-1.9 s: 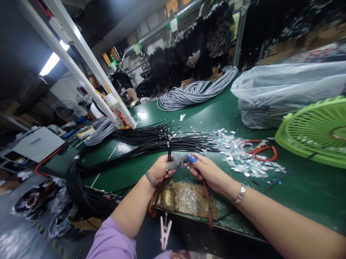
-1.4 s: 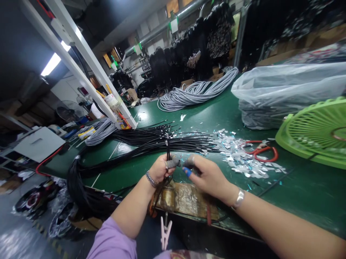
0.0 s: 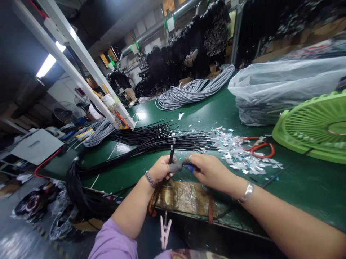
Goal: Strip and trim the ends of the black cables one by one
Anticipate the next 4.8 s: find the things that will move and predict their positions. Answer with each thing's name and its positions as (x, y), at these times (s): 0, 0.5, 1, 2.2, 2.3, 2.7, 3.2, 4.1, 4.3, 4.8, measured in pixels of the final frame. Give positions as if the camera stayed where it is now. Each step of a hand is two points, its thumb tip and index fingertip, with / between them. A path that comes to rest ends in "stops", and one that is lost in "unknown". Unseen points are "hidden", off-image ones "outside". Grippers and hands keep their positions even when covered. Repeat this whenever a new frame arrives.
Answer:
left hand: (186, 166)/(177, 167) (186, 170)/(179, 171) (183, 171)/(177, 173) (187, 174)/(180, 173) (188, 173)/(181, 172) (184, 164)/(178, 162) (176, 157)/(176, 162) (179, 161)/(176, 165) stops
right hand: (190, 166)/(190, 171) (186, 172)/(191, 176) (187, 172)/(193, 173) (179, 164)/(186, 168) (178, 162)/(186, 168) (179, 161)/(182, 162) (188, 156)/(185, 159) (190, 163)/(183, 163) (190, 163)/(185, 165) (190, 165)/(185, 167)

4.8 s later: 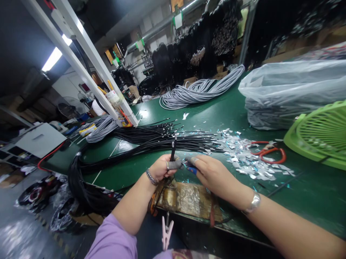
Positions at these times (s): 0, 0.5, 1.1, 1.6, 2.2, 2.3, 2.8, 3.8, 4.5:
small snips with red strap: (205, 173) (205, 173) (206, 168) (199, 169) (201, 165) (201, 166) (200, 166) (205, 170) (204, 168)
right hand: (194, 166)/(189, 168) (194, 167)/(188, 168) (189, 163)/(184, 161) (187, 167)/(185, 162) (188, 164)/(185, 161) (187, 163)/(186, 164) (188, 164)/(188, 163) (194, 166)/(190, 167) (186, 161)/(187, 164)

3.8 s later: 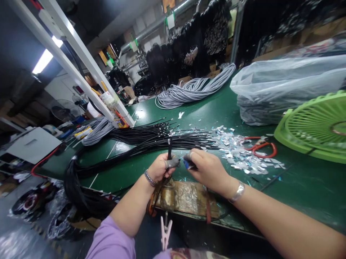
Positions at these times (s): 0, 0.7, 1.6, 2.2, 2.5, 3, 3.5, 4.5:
small snips with red strap: (201, 168) (200, 166) (201, 165) (199, 165) (199, 168) (199, 166) (213, 155) (202, 167)
right hand: (191, 164)/(187, 166) (183, 160)/(184, 163) (195, 164)/(189, 165) (186, 160)/(189, 164) (187, 163)/(189, 166) (185, 162)/(189, 165) (194, 150)/(200, 152) (185, 166)/(190, 170)

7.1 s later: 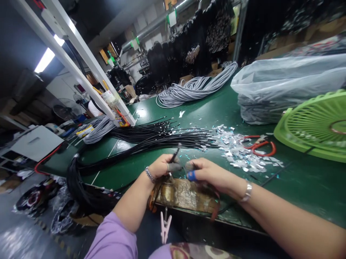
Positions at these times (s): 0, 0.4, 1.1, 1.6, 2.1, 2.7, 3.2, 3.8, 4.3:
small bunch of black cables: (174, 158) (166, 150) (170, 153) (167, 151) (170, 154) stops
small snips with red strap: (201, 174) (204, 160) (198, 159) (199, 170) (198, 162) (197, 162) (198, 159) (201, 162) (197, 159)
left hand: (183, 164)/(176, 165) (176, 156)/(173, 159) (180, 162)/(175, 163) (177, 158)/(173, 161) (179, 161)/(175, 162) (179, 162)/(175, 164) (178, 156)/(175, 159) (179, 159)/(175, 162) (182, 159)/(177, 162)
right hand: (190, 174)/(197, 174) (186, 157)/(192, 157) (181, 160)/(183, 154) (192, 168)/(185, 168) (180, 164)/(182, 157) (181, 166)/(181, 158) (183, 160)/(183, 151) (183, 155)/(183, 156) (182, 160)/(183, 152)

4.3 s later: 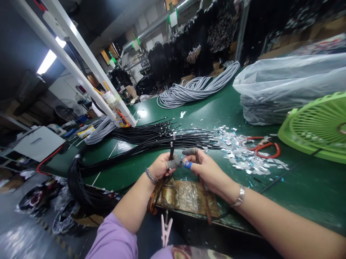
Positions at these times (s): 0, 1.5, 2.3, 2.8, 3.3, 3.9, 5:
small bunch of black cables: (171, 154) (168, 152) (175, 167) (161, 256) outside outside outside
small snips with red strap: (198, 160) (198, 159) (203, 174) outside outside outside (196, 254)
left hand: (183, 161)/(178, 163) (180, 156)/(176, 159) (186, 177)/(180, 181) outside outside outside outside
right hand: (183, 162)/(184, 153) (183, 160)/(184, 149) (185, 180)/(187, 170) (200, 257)/outside outside outside (173, 228)/(181, 242)

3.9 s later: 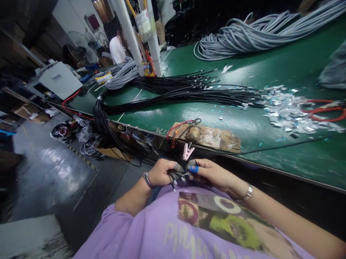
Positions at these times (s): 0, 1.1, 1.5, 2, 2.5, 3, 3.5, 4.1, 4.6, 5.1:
small bunch of black cables: (172, 177) (168, 173) (169, 168) (171, 168) (153, 155) (142, 149) (142, 146) (179, 98) (193, 118) (135, 156)
small snips with red strap: (209, 173) (206, 168) (200, 164) (198, 164) (202, 168) (208, 167) (218, 141) (230, 113) (225, 133) (209, 173)
left hand: (188, 182)/(182, 177) (185, 174)/(178, 173) (184, 162)/(178, 165) (188, 165)/(179, 166) (164, 159)/(165, 162) (152, 150)/(156, 153) (153, 142)/(154, 148) (198, 92)/(189, 103) (201, 122)/(201, 123) (146, 148)/(150, 152)
right hand: (185, 167)/(192, 175) (193, 152)/(193, 163) (192, 146)/(191, 159) (190, 145)/(189, 157) (193, 154)/(189, 163) (194, 165)/(192, 167) unknown

